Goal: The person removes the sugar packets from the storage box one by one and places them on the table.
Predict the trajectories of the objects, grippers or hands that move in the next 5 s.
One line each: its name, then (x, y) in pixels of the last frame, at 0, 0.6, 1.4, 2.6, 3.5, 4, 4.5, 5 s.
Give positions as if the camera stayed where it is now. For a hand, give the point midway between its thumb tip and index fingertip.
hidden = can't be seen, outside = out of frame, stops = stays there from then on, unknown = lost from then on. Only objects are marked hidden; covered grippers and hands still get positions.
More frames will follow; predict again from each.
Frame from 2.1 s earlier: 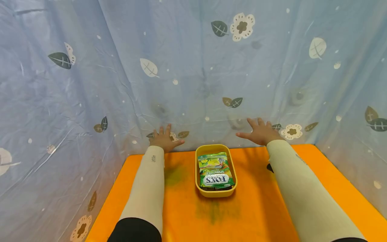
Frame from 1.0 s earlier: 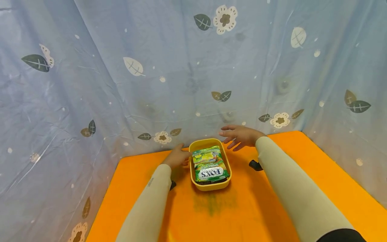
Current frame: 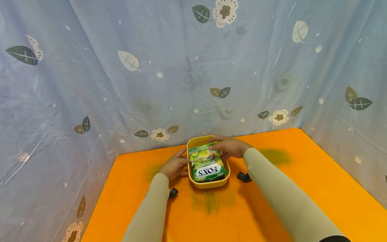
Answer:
green Fox's candy packet: (206, 163) (206, 163) (208, 155) (234, 140) (245, 146) (245, 151) stops
right hand: (209, 145) (206, 154) (209, 146) (235, 131) (247, 137) (247, 143) (247, 145) (251, 144)

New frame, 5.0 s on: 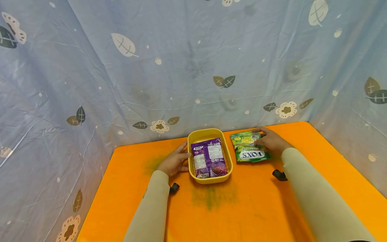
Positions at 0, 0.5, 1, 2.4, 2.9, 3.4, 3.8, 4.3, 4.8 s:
right hand: (255, 137) (261, 132) (261, 131) (243, 129) (232, 126) (226, 129) (222, 129) (211, 135) (208, 137)

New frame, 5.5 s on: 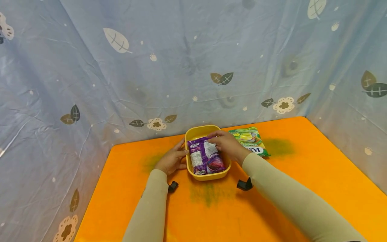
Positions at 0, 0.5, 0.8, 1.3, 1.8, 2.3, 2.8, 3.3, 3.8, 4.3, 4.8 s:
purple candy packet: (206, 155) (206, 155) (205, 154) (205, 155) (205, 155) (205, 154) (204, 150) (205, 145) (207, 144) (213, 142) (221, 136)
right hand: (209, 138) (208, 140) (204, 144) (201, 152) (201, 153) (201, 151) (202, 146) (205, 140) (208, 138) (215, 135) (223, 130)

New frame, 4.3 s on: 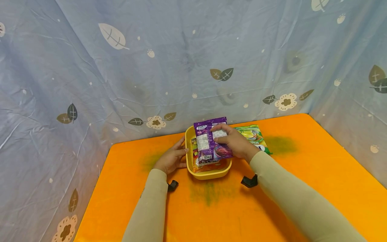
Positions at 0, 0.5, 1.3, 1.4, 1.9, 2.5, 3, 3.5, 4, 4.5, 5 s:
purple candy packet: (213, 141) (221, 135) (245, 128) (247, 128) (260, 127) (277, 130) (281, 134) (281, 137) stops
right hand: (215, 134) (224, 129) (246, 123) (249, 122) (262, 121) (278, 124) (281, 129) (281, 132) (280, 133) (283, 131) (287, 130)

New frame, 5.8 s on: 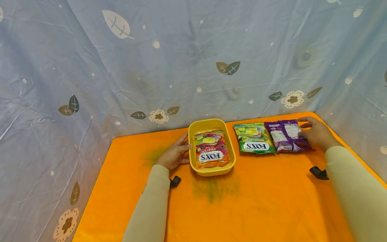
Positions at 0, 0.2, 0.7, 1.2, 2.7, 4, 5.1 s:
right hand: (300, 126) (300, 127) (299, 126) (287, 122) (232, 124) (210, 133) (208, 138)

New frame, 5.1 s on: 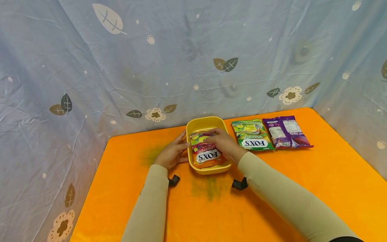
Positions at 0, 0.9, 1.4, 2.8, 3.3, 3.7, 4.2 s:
orange Fox's Fruits candy packet: (207, 149) (206, 152) (205, 151) (205, 148) (204, 146) (204, 143) (205, 141)
right hand: (206, 136) (200, 140) (200, 140) (202, 136) (203, 133) (206, 130) (207, 128)

